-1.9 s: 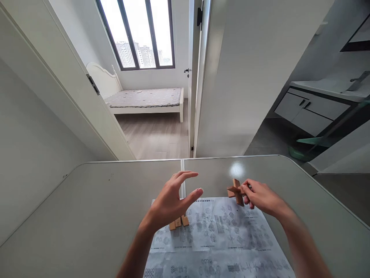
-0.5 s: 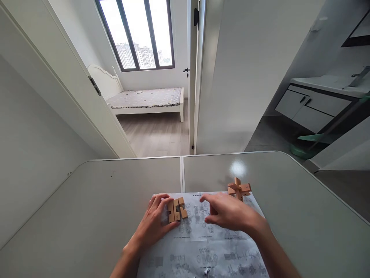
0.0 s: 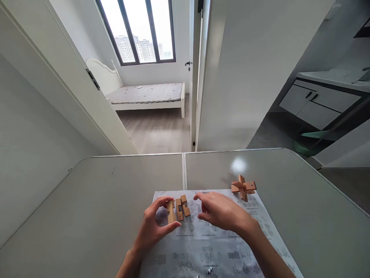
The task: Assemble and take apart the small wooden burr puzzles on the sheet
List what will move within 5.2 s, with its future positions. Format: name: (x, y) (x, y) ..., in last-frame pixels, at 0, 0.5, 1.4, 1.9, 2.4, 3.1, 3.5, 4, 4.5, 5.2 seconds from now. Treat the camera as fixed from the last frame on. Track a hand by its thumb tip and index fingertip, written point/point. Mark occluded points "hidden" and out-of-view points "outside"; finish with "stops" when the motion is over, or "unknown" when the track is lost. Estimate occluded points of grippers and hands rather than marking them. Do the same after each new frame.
small notched wooden puzzle piece: (171, 212) (153, 205) (162, 194) (157, 197) (152, 203) (155, 203) (163, 200) (167, 201) hidden hidden
small notched wooden puzzle piece: (179, 209) (179, 209) (179, 209) (179, 209) (179, 209) (179, 209) (179, 209) (179, 209) (171, 210) (167, 208)
small notched wooden puzzle piece: (186, 205) (186, 205) (185, 200) (186, 199) (181, 194) (175, 193) (176, 193) (175, 192) (174, 196) (177, 194)
left hand: (179, 221)/(174, 201) (144, 194)/(159, 210) (164, 199)/(171, 200) (163, 201)/(167, 202) (155, 202)/(168, 200) (160, 203)/(162, 201) (163, 205)/(163, 191) (171, 210)/(174, 198) (177, 214)/(171, 196) (175, 222)/(166, 199)
right hand: (202, 215)/(195, 202) (192, 217)/(187, 210) (194, 209)/(190, 208) (194, 210)/(191, 208) (189, 205)/(184, 202) (186, 201)/(180, 199) (187, 201)/(180, 198) (185, 198)/(179, 198) (179, 201)/(178, 201) (174, 205)/(174, 206)

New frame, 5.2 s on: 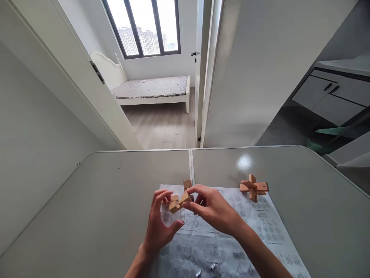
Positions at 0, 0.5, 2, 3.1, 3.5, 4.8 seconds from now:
small notched wooden puzzle piece: (175, 205) (177, 205) (177, 196) (173, 206) (179, 213) (176, 207)
small notched wooden puzzle piece: (187, 192) (188, 189) (182, 192) (180, 201) (179, 203) (178, 197)
left hand: (183, 220)/(173, 196) (177, 204)/(179, 209) (177, 203)/(172, 204) (176, 206)/(177, 195) (177, 205)/(181, 197) (180, 217)/(180, 194)
right hand: (182, 203)/(183, 204) (186, 201)/(187, 199) (182, 201)/(187, 190) (183, 206)/(174, 201) (184, 202)/(182, 200) (186, 200)/(181, 198)

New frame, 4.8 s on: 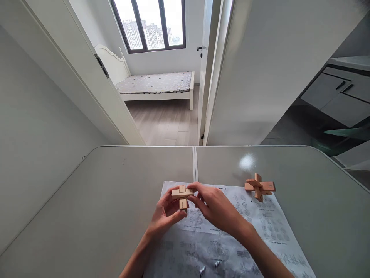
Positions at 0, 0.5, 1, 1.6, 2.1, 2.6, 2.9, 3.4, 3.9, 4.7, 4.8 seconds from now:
small notched wooden puzzle piece: hidden hidden hidden (178, 196) (178, 187) (185, 189) (190, 189) (191, 190) (195, 195) stops
small notched wooden puzzle piece: (183, 202) (183, 203) (184, 205) (163, 186) (161, 186) (180, 193) (184, 196) (185, 196) (190, 200) (191, 203) (192, 203)
small notched wooden puzzle piece: (182, 192) (183, 193) (183, 194) (166, 183) (163, 182) (176, 189) (179, 190) (180, 191) (185, 196) stops
left hand: (184, 212)/(184, 190) (185, 213)/(183, 190) (185, 215)/(184, 190) (156, 189)/(168, 185) (159, 191)/(165, 185) (184, 202)/(176, 184) (189, 205)/(181, 186) (190, 206)/(181, 186) (193, 210)/(186, 189) (193, 213)/(189, 190) (193, 213)/(189, 190)
right hand: (190, 196)/(185, 193) (191, 197)/(186, 197) (191, 197)/(187, 199) (185, 204)/(178, 193) (188, 190)/(185, 188) (191, 195)/(188, 194) (189, 198)/(188, 194) (191, 199)/(190, 183) (201, 191)/(195, 185) (200, 197)/(196, 184) (200, 197)/(196, 186)

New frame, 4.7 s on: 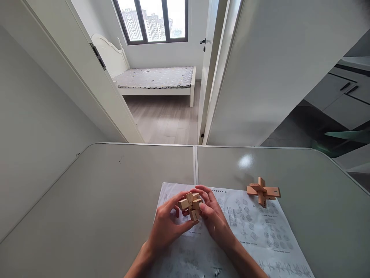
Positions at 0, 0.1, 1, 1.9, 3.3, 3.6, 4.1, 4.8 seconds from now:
small notched wooden puzzle piece: (196, 203) (196, 203) (196, 206) (193, 200) (193, 211) (196, 215) (214, 185) (250, 195)
small notched wooden puzzle piece: (192, 208) (192, 209) (193, 211) (188, 202) (191, 219) (193, 223) (214, 186) (250, 195)
small notched wooden puzzle piece: (187, 203) (187, 203) (187, 206) (185, 205) (185, 215) (187, 219) (214, 186) (250, 195)
left hand: (193, 219)/(190, 195) (193, 219)/(190, 194) (192, 219)/(190, 197) (188, 212)/(184, 198) (188, 229)/(190, 204) (188, 231)/(188, 206) (189, 206)/(190, 197) (189, 205)/(191, 204)
right hand: (201, 203)/(198, 189) (202, 203)/(197, 190) (202, 199)/(196, 191) (187, 208)/(191, 208) (196, 207)/(199, 226) (197, 209)/(203, 230) (210, 190)/(205, 199) (220, 190)/(217, 198)

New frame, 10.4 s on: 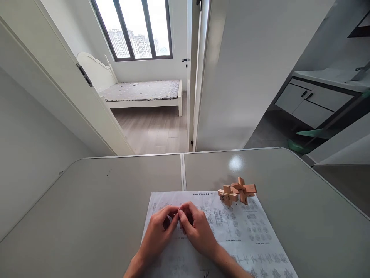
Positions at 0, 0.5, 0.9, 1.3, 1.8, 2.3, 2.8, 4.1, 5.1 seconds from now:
large reddish wooden cross puzzle: (243, 190) (243, 190) (243, 190) (250, 183) (183, 219) (181, 223) stops
left hand: (179, 214)/(184, 214) (180, 215)/(183, 216) (180, 214)/(183, 216) (180, 215)/(183, 216) (186, 235)/(175, 202) (182, 230)/(178, 205) (188, 244)/(177, 202) (186, 252)/(180, 204) (186, 253)/(180, 204)
right hand: (180, 211)/(180, 219) (210, 213)/(206, 212) (252, 187)/(258, 194) (259, 182)/(261, 195) (192, 209)/(197, 223) (189, 211)/(192, 223) (190, 214)/(191, 224) (190, 220)/(190, 229) (190, 220)/(191, 230)

